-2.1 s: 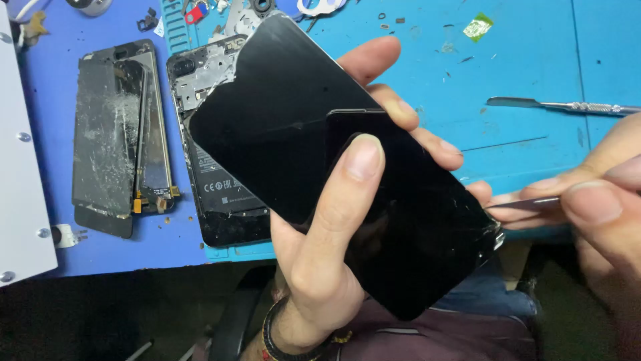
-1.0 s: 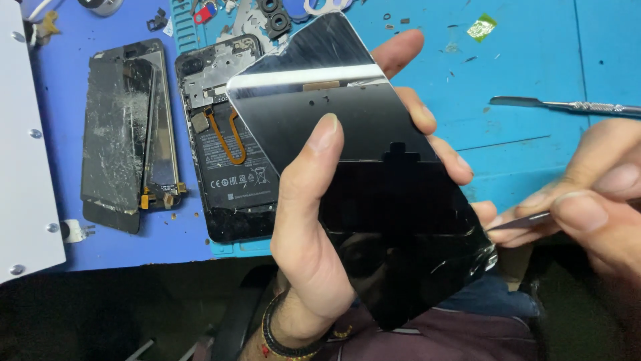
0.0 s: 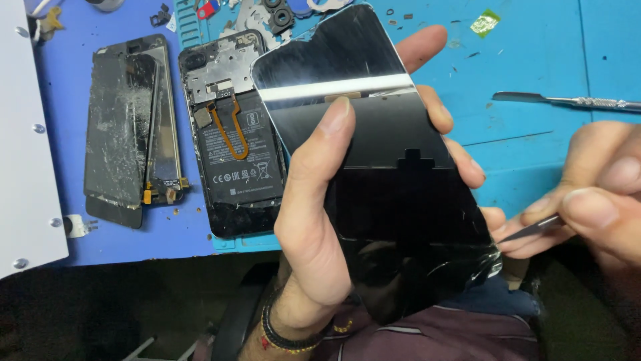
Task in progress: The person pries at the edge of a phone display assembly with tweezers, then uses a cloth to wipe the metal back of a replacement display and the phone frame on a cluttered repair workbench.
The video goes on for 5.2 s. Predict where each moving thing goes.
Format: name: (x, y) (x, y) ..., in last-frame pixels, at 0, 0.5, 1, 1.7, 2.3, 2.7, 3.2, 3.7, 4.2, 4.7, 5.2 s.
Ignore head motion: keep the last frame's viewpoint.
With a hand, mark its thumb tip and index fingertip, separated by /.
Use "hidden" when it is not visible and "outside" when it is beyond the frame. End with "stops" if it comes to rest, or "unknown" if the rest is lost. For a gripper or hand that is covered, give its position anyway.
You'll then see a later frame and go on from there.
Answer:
phone display assembly: (377, 165) (377, 167) (375, 167) (374, 165) (372, 167) (372, 166) (367, 164) (362, 165) (362, 166) (365, 164) (368, 165)
metal tweezers: (551, 222) (548, 233) (553, 219) (551, 213) (549, 218) (550, 215) (547, 213) (542, 215) (542, 209) (543, 211) (548, 214)
left hand: (347, 107)/(430, 40) (349, 111)/(432, 45) (350, 108)/(430, 35) (354, 114)/(419, 41) (352, 118)/(420, 43) (353, 123)/(421, 40) (360, 130)/(421, 49) (361, 137)/(413, 46) (362, 140)/(416, 45) (361, 137)/(422, 47) (367, 136)/(423, 44)
right hand: (575, 201)/(560, 200) (576, 208)/(602, 180) (568, 189)/(558, 199) (563, 183)/(528, 211) (581, 196)/(591, 160) (568, 184)/(581, 166) (561, 189)/(533, 216) (562, 190)/(573, 167) (565, 181)/(585, 155) (576, 184)/(608, 151) (576, 186)/(603, 161)

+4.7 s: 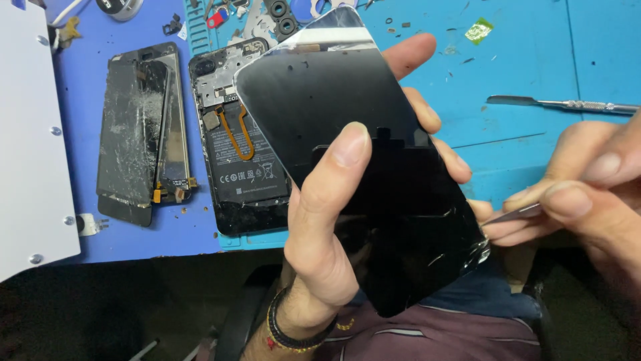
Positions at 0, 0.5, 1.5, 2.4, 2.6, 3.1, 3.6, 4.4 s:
phone display assembly: (363, 162) (366, 163) (364, 164) (361, 167) (363, 164) (360, 166) (357, 171) (397, 211)
metal tweezers: (536, 210) (540, 212) (544, 215) (542, 224) (543, 212) (541, 216) (544, 221) (549, 229)
left hand: (358, 136)/(416, 54) (363, 135)/(417, 51) (360, 139)/(413, 52) (361, 144)/(411, 54) (367, 143)/(417, 55) (346, 139)/(407, 54) (324, 143)/(406, 45) (381, 161)/(486, 81)
right hand: (566, 183)/(597, 151) (567, 185)/(592, 161) (572, 189)/(592, 160) (562, 195)/(596, 168) (566, 190)/(595, 167) (566, 188)/(595, 168) outside/(616, 192) (499, 247)/(532, 279)

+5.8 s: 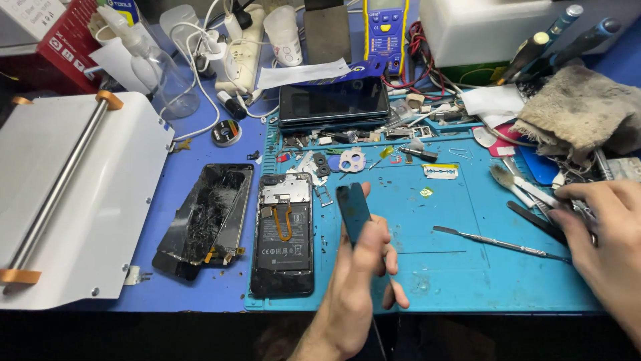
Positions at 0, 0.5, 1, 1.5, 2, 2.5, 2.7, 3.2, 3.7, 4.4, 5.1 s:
phone display assembly: (363, 251) (358, 261) (422, 261) (410, 256) (410, 249) (405, 253) (405, 253) (404, 252) (408, 253) (462, 289) (390, 354)
double-ended metal spatula: (503, 244) (503, 244) (503, 244) (503, 244) (532, 227) (482, 226) stops
dirty gray cloth: (581, 110) (581, 110) (581, 110) (581, 110) (581, 110) (581, 110) (581, 110) (581, 110) (581, 110) (581, 110) (511, 194)
left hand: (377, 231)/(366, 184) (416, 267)/(312, 191) (403, 289)/(353, 209) (434, 292)/(401, 212) (433, 286)/(402, 208) (435, 296)/(402, 200) (435, 295)/(400, 200) (437, 292)/(397, 198) (435, 285)/(398, 199) (441, 287)/(448, 218) unknown
right hand: (558, 208)/(562, 191) (402, 343)/(410, 280) (472, 246)/(456, 234) (510, 223)/(510, 200) (539, 237)/(536, 222) (463, 239)/(459, 220) (456, 237)/(461, 228) (445, 186)/(446, 185) (456, 252)/(466, 225) (507, 245)/(493, 229) unknown

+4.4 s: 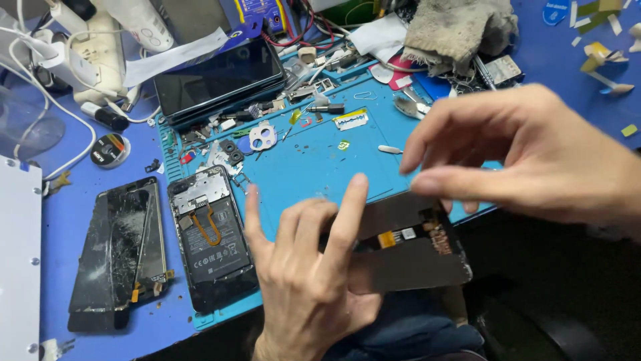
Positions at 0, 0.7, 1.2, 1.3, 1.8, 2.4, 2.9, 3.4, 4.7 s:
phone display assembly: (391, 246) (361, 318) (352, 341) (355, 342) (361, 344) (344, 344) (350, 354) (337, 354) (322, 357)
dirty gray cloth: (461, 30) (420, 132) (376, 243) (350, 245) (371, 225) (320, 164) (503, 245) (606, 336) hidden

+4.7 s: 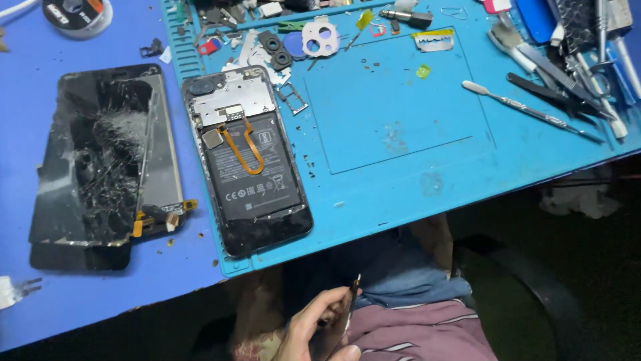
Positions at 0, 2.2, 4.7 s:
phone display assembly: (351, 313) (544, 301) (430, 167)
left hand: (362, 340)/(358, 292) (539, 273)/(565, 258) outside/(378, 294)
right hand: (567, 219)/(489, 208) (591, 70)/(610, 25) outside/(559, 321)

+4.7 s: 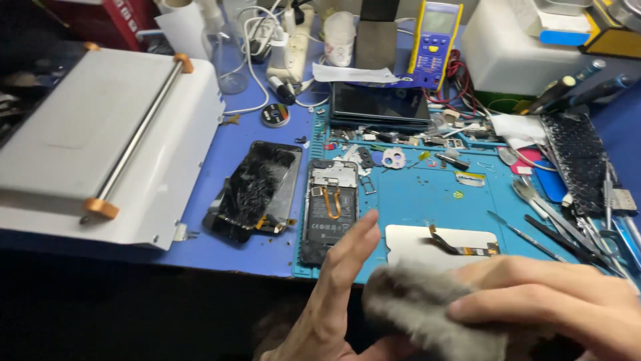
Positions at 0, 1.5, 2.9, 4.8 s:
dirty gray cloth: (436, 311) (210, 243) (201, 239) (255, 271)
clear spray bottle: (228, 62) (305, 146) outside (134, 125)
left hand: (404, 340)/(380, 242) (136, 242)/(237, 199) (142, 250)/(221, 195) (156, 232)/(294, 213)
right hand: (508, 349)/(462, 298) (311, 52)/(313, 60) outside/(272, 327) unknown

